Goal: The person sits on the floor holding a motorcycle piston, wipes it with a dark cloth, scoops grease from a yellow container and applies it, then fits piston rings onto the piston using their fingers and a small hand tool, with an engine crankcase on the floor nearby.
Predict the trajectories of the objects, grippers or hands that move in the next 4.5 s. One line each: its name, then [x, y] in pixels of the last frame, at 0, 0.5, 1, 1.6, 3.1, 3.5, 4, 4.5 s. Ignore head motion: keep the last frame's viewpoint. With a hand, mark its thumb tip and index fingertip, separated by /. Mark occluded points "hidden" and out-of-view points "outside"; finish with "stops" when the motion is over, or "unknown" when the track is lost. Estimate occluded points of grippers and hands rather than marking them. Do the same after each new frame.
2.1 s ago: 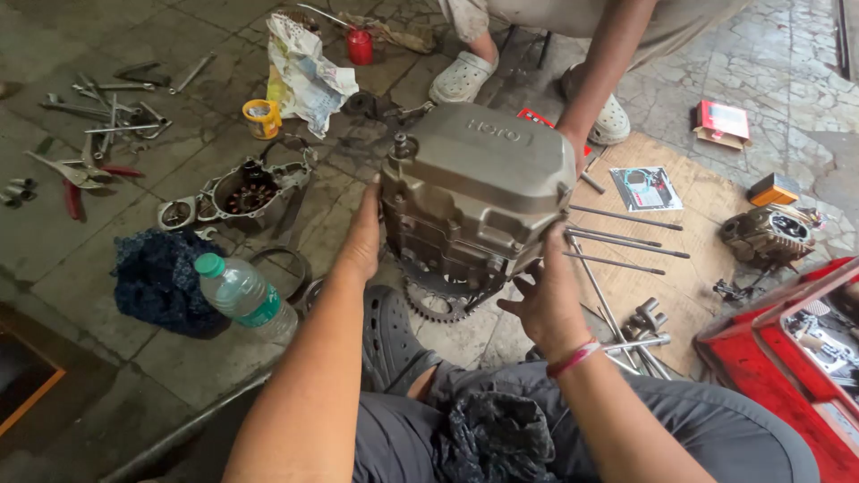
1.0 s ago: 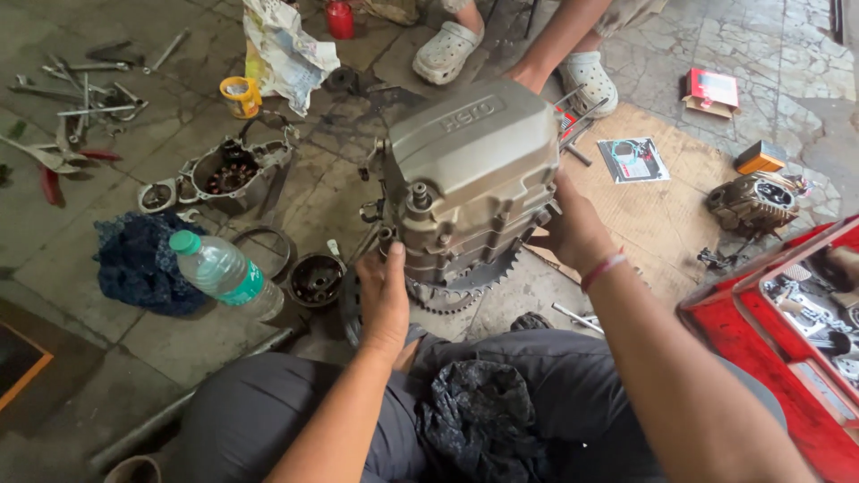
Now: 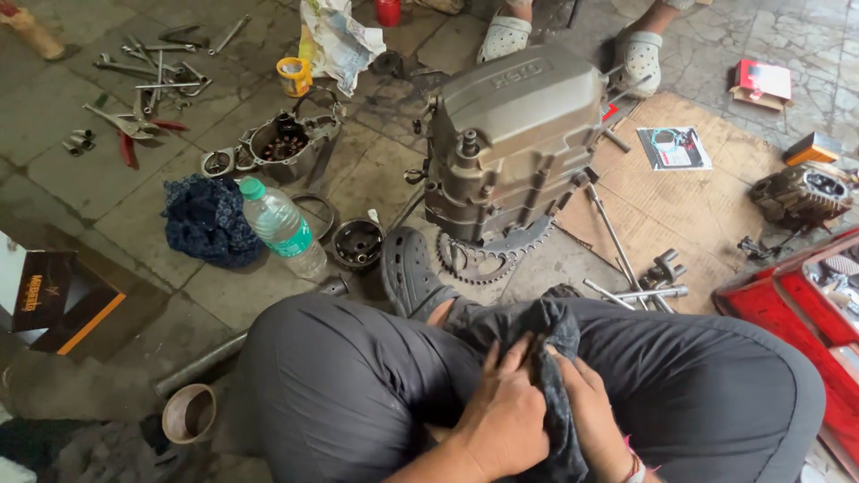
dark grey wiping cloth: [548, 369] [563, 415] [558, 415] [568, 397] [501, 346] stops
left hand: [539, 414]/[541, 359] [585, 445]/[578, 378] [567, 431]/[572, 378] [587, 419]/[606, 363] [532, 380]/[513, 312] [477, 318]/[468, 288] [386, 186]/[397, 196] [398, 198]/[422, 194]
right hand: [555, 358]/[541, 353] [585, 401]/[553, 394] outside/[595, 457] [719, 443]/[691, 397] [676, 278]/[649, 222] [627, 275]/[615, 259] [656, 129]/[619, 162] [628, 112]/[567, 120]

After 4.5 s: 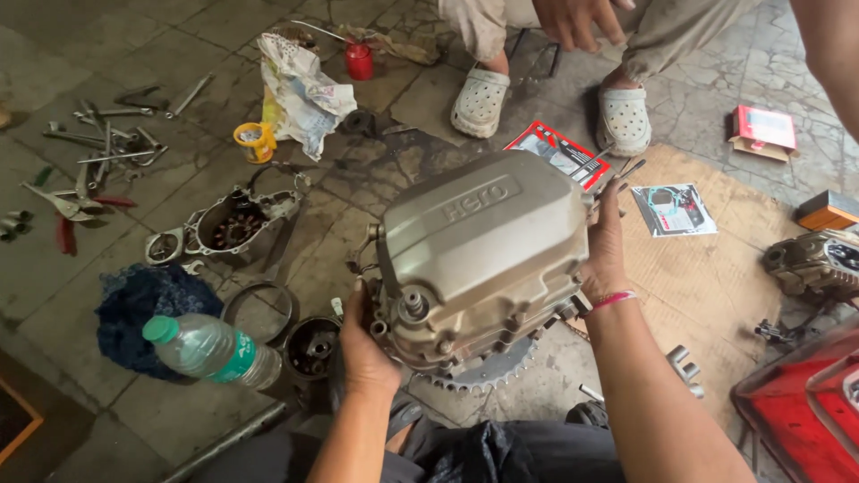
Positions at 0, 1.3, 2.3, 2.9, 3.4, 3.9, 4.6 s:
grey Hero engine crankcase: [481, 262] [433, 272] [462, 239] [458, 246] [449, 241] [438, 216] [464, 223]
left hand: [355, 287]/[385, 279] [329, 329]/[350, 326] [365, 212]/[385, 196] [360, 216]/[391, 224] [360, 231]/[394, 231] [343, 219]/[375, 213] [348, 221]/[367, 221]
right hand: [621, 182]/[552, 182] [774, 150]/[606, 145] [696, 183]/[654, 212] [670, 182]/[617, 189] [614, 231]/[584, 210] [579, 185]/[542, 186] [573, 234]/[555, 227]

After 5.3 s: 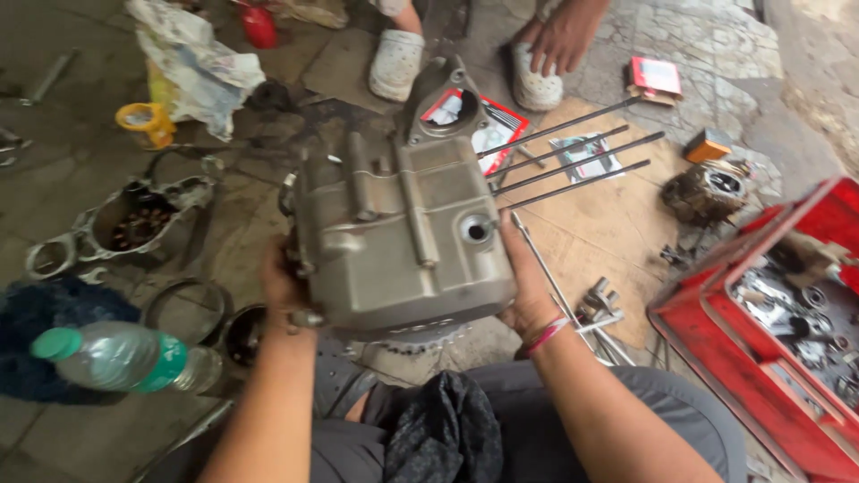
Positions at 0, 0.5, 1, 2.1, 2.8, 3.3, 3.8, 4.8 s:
dark grey wiping cloth: [446, 427] [446, 427] [446, 427] [471, 412] [441, 239] [533, 247] [392, 239] [404, 225]
left hand: [280, 237]/[296, 238] [289, 234]/[316, 229] [297, 232]/[322, 225] [257, 247]/[242, 236] [430, 336]/[340, 243] [419, 336]/[323, 239] [404, 319]/[362, 258] [417, 312]/[362, 247]
right hand: [506, 217]/[463, 225] [569, 211]/[577, 204] [550, 183]/[534, 170] [521, 410]/[509, 382] [453, 303]/[429, 239] [499, 286]/[502, 245] [393, 284]/[370, 229] [405, 272]/[384, 222]

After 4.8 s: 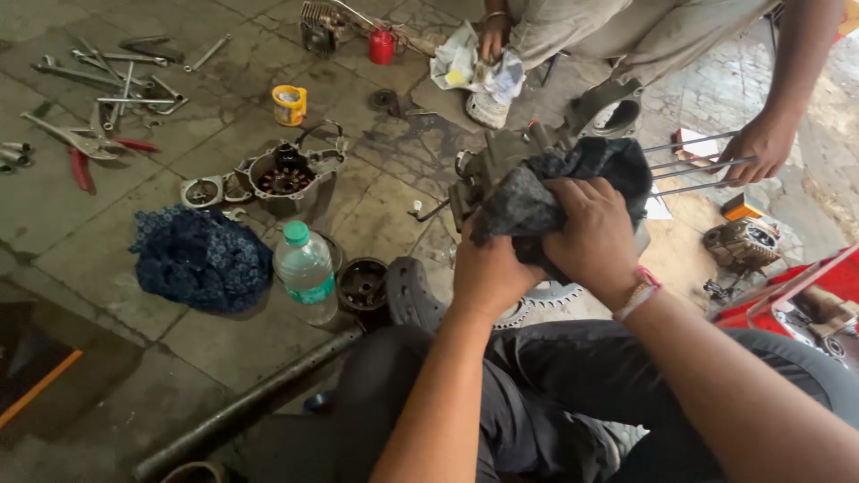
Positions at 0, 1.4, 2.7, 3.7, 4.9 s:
dark grey wiping cloth: [564, 188] [565, 371] [604, 263] [549, 409] [549, 386]
left hand: [553, 263]/[520, 202] [495, 305]/[488, 299] [627, 302]/[620, 275] [543, 468]/[519, 445] [523, 387]/[503, 368]
right hand: [553, 227]/[546, 184] [708, 408]/[622, 389] [643, 281]/[638, 255] [594, 386]/[585, 371] [615, 314]/[620, 313]

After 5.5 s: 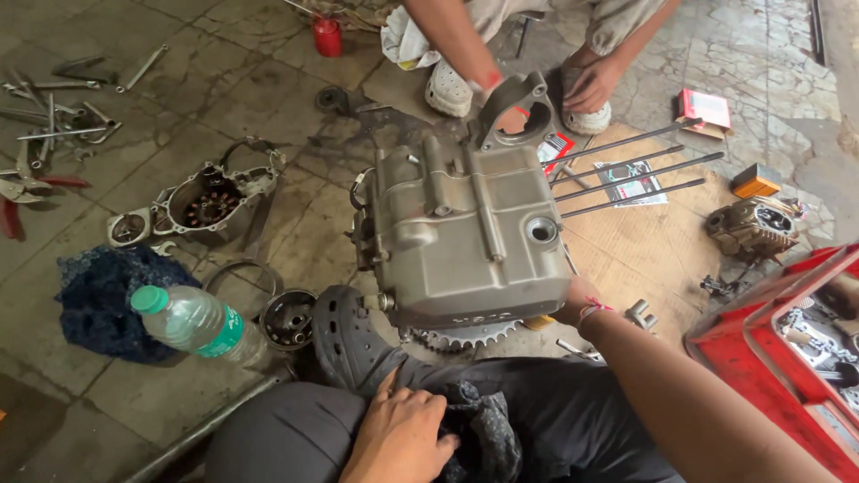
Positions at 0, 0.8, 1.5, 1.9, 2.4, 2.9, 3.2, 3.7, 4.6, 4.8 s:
small yellow container: [540, 319] [535, 330] [551, 330] [564, 328] [535, 392] [527, 400] [525, 407] stops
crumpled clear plastic wrap: hidden hidden hidden hidden [539, 395] [528, 407] [526, 414] [530, 415] [528, 405] [529, 405]
left hand: [453, 442]/[433, 420] [454, 438]/[435, 414] [455, 442]/[436, 418] [490, 412]/[477, 358] [546, 423]/[530, 348] [541, 427]/[529, 355] [535, 434]/[530, 359] [535, 435]/[537, 368] stops
right hand: [536, 305]/[546, 295] [530, 300]/[534, 289] [534, 323]/[536, 300] [567, 337]/[581, 320] [552, 416]/[539, 386] [529, 412]/[522, 387] [532, 405]/[528, 392] [539, 410]/[533, 394] [530, 435]/[526, 414] [526, 436]/[521, 417]

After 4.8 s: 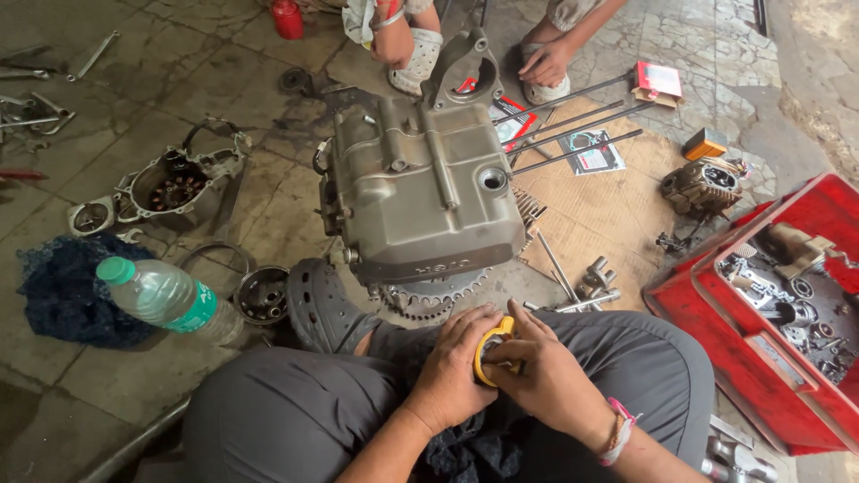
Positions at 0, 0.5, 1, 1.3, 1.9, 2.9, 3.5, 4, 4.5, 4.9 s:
small yellow container: [494, 353] [492, 352] [488, 354] [488, 374] [485, 376] [486, 375] [485, 367] [484, 375] stops
crumpled clear plastic wrap: [494, 352] [497, 355] [488, 358] [489, 379] [492, 388] [495, 390] [503, 394] [507, 386] stops
left hand: [497, 381]/[497, 317] [497, 383]/[496, 316] [494, 380]/[492, 316] [493, 399]/[495, 336] [486, 406]/[491, 341] [486, 406]/[494, 341] [482, 398]/[492, 338] [482, 407]/[491, 341] stops
right hand: [492, 380]/[487, 363] [499, 371]/[509, 345] [497, 355]/[501, 342] [500, 371]/[505, 355] [498, 410]/[486, 392] [498, 413]/[494, 391] [485, 433]/[494, 417] [505, 392]/[522, 359] [523, 393]/[518, 372] [517, 392]/[517, 365]

